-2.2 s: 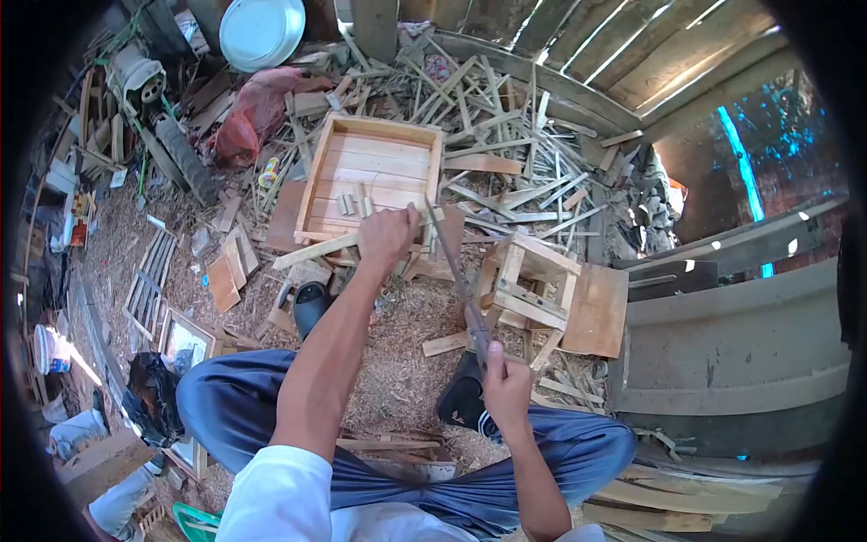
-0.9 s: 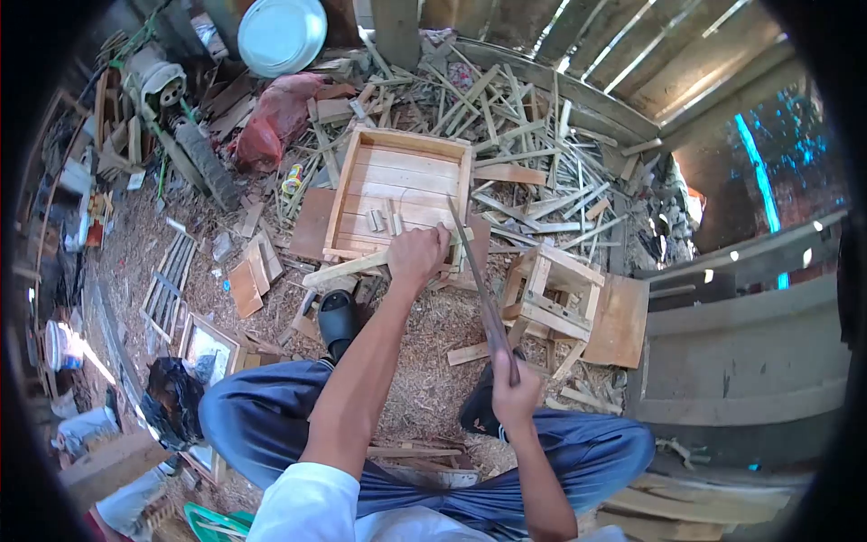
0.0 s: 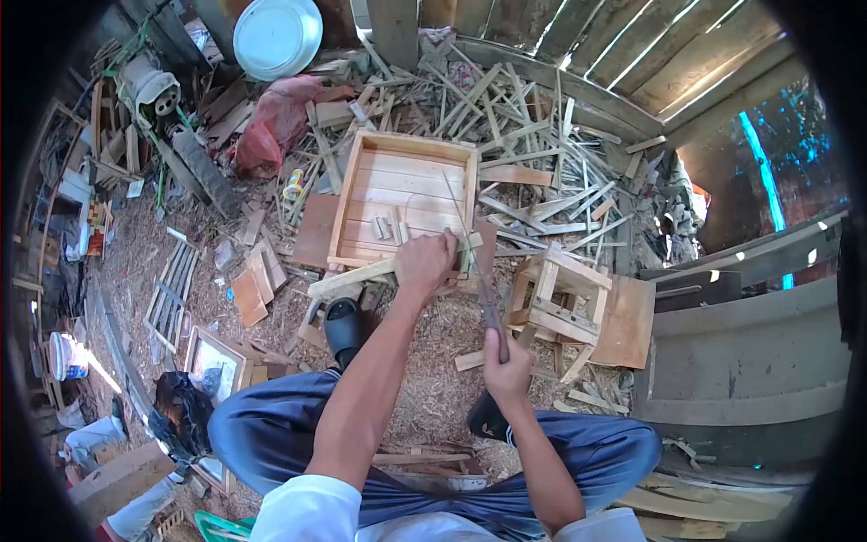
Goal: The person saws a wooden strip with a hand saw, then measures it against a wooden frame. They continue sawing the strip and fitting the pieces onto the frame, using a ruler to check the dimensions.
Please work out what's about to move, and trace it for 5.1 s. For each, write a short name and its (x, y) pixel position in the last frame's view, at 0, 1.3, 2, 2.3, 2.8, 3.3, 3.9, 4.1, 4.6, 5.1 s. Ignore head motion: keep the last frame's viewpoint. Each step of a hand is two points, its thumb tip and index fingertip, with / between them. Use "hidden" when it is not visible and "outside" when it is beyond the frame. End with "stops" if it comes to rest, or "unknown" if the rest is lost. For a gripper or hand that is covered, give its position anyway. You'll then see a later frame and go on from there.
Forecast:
hand saw: (478, 271) (495, 286) (488, 303) (480, 274) (480, 282) (477, 283) (472, 259) (485, 302) (471, 260) (479, 282)
right hand: (493, 332)/(493, 344) (519, 341)/(517, 356) (499, 352)/(498, 357) (499, 336)/(498, 342) (490, 339)/(491, 353) (491, 345)/(495, 359) (484, 312)/(489, 336) (498, 365)/(496, 378) (483, 313)/(486, 328) (492, 346)/(493, 361)

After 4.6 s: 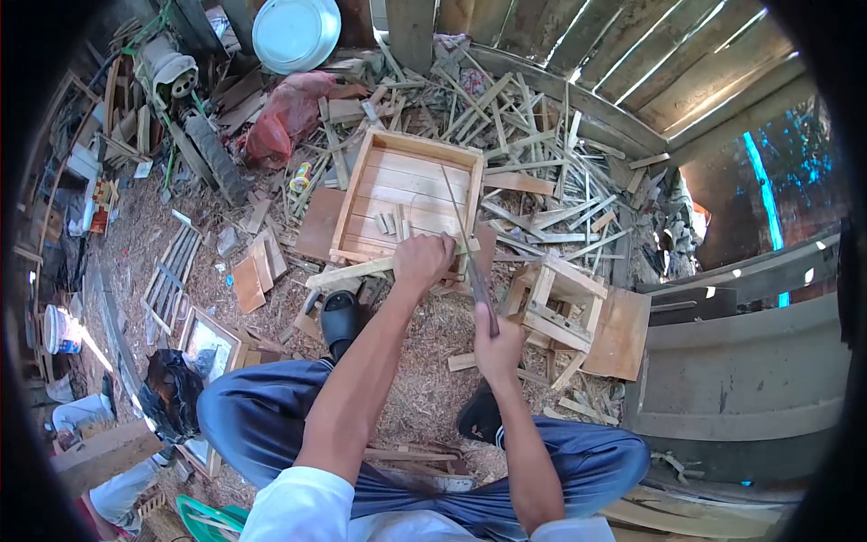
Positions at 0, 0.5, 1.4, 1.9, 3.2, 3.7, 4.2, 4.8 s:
hand saw: (470, 257) (476, 279) (473, 266) (475, 264) (471, 251) (493, 317) (490, 299) (470, 249)
right hand: (478, 310)/(481, 325) (485, 341)/(486, 357) (484, 326)/(486, 348) (489, 319)/(492, 349) (486, 305)/(486, 330) (514, 375)/(504, 390) (511, 363)/(507, 384) (485, 303)/(486, 323)

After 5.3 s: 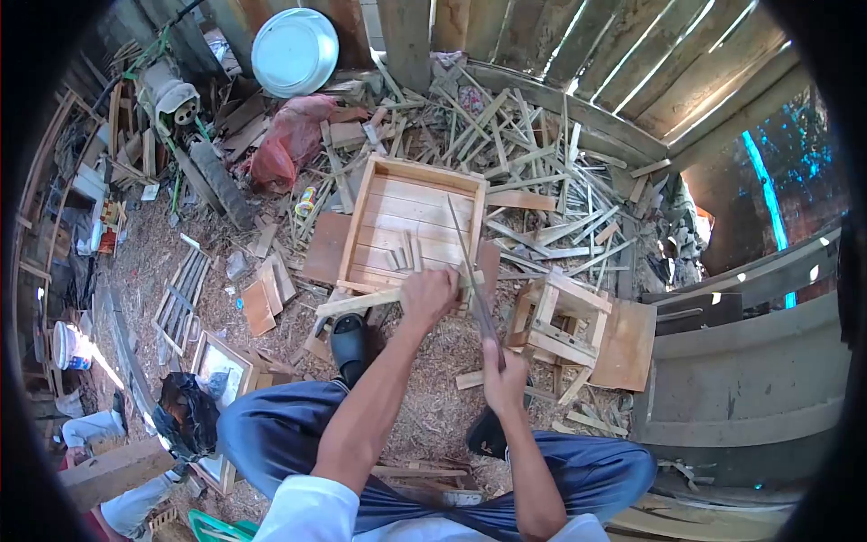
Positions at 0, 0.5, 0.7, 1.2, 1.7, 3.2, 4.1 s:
hand saw: (475, 287) (495, 322) (490, 331) (477, 287) (477, 285) (515, 292) (492, 299)
left hand: (451, 263)/(438, 285) (451, 251)/(439, 272) (452, 253)/(440, 273) (457, 260)/(446, 279) (459, 270)/(444, 270) (448, 274)/(447, 265) (446, 278)/(447, 256)
right hand: (491, 340)/(490, 361) (518, 376)/(516, 405) (501, 380)/(507, 410) (491, 337)/(496, 366) (492, 333)/(490, 363) (536, 341)/(528, 377) (516, 351)/(511, 385)

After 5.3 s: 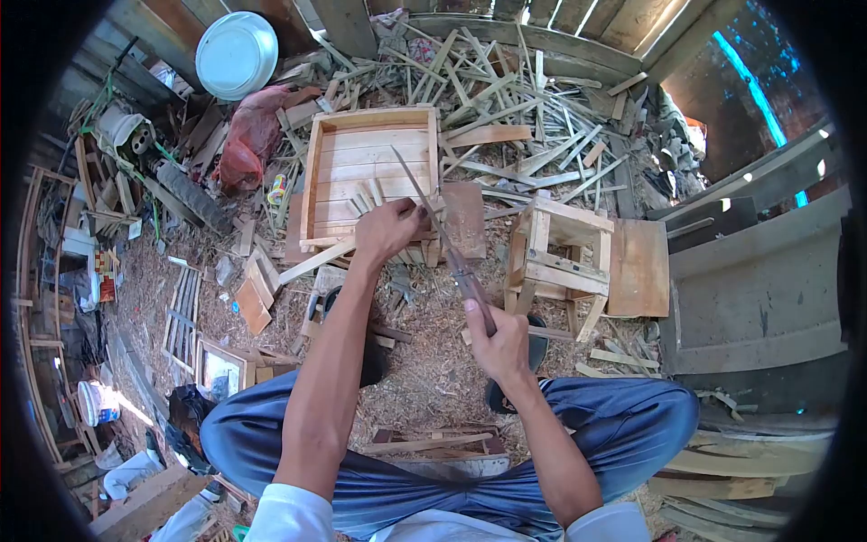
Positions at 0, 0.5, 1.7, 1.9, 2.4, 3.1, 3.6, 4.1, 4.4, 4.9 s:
hand saw: (446, 244) (452, 255) (448, 252) (452, 262) (435, 225) (437, 226) (438, 221) (450, 249) (429, 216) (443, 238)
right hand: (471, 300)/(477, 321) (474, 313)/(480, 337) (470, 316)/(475, 331) (470, 326)/(472, 341) (453, 282)/(455, 301) (457, 294)/(460, 307) (454, 280)/(461, 297) (471, 314)/(476, 331) (448, 275)/(461, 302) (465, 300)/(475, 324)

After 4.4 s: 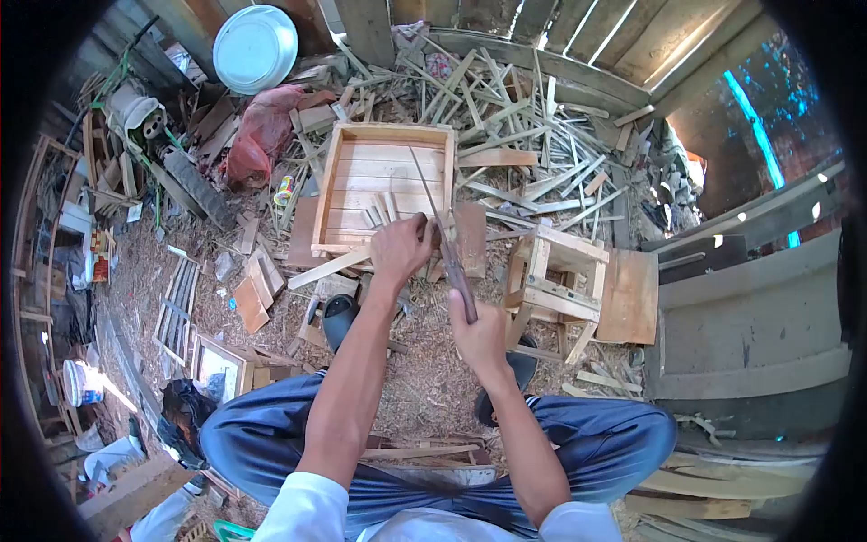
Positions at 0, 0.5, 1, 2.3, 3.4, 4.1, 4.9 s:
hand saw: (444, 241) (455, 263) (465, 290) (448, 249) (462, 273) (526, 217) (507, 188)
long pale wooden strip: (368, 252) (364, 253) (364, 254) (366, 256) (369, 253) (361, 255) (493, 281)
left hand: (431, 218)/(419, 224) (435, 218)/(421, 228) (432, 215)/(419, 226) (423, 212)/(415, 237) (425, 210)/(419, 234) (429, 221)/(420, 235) (474, 167)/(465, 138)
right hand: (459, 298)/(467, 323) (472, 322)/(478, 344) (483, 352)/(483, 369) (463, 294)/(472, 324) (486, 329)/(490, 350) (563, 265)/(565, 303) (504, 229)/(514, 234)

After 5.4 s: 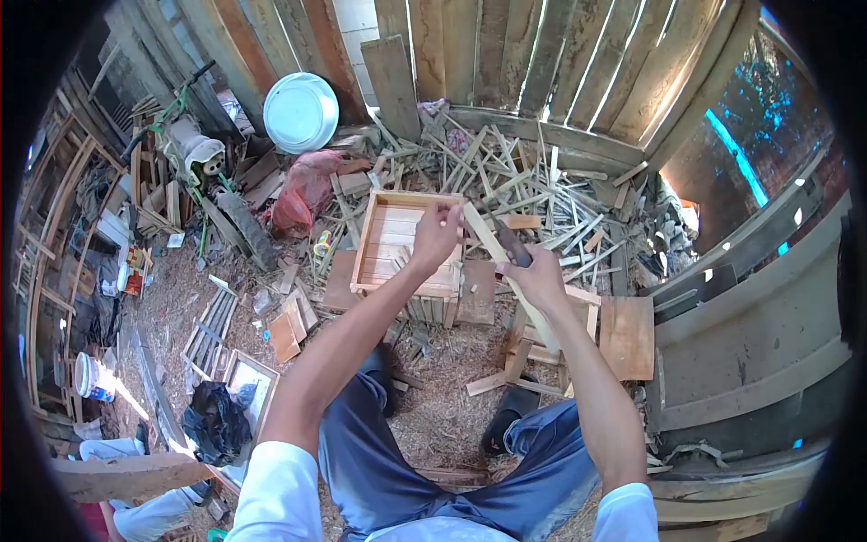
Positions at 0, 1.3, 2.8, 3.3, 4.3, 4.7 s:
hand saw: (505, 237) (512, 247) (437, 225) (431, 247) (429, 254) (429, 254)
long pale wooden strip: (512, 275) (510, 279) (396, 248) (389, 210) (563, 318) (568, 316)
left hand: (461, 205)/(455, 207) (411, 242)/(410, 231) (385, 204)/(384, 194) (380, 214)/(386, 203) (582, 330)/(586, 312) (540, 309)/(546, 299)
right hand: (500, 264)/(508, 257) (501, 267)/(511, 263) (432, 273)/(447, 266) (434, 306)/(440, 292) (611, 324)/(610, 322) (601, 325)/(601, 323)

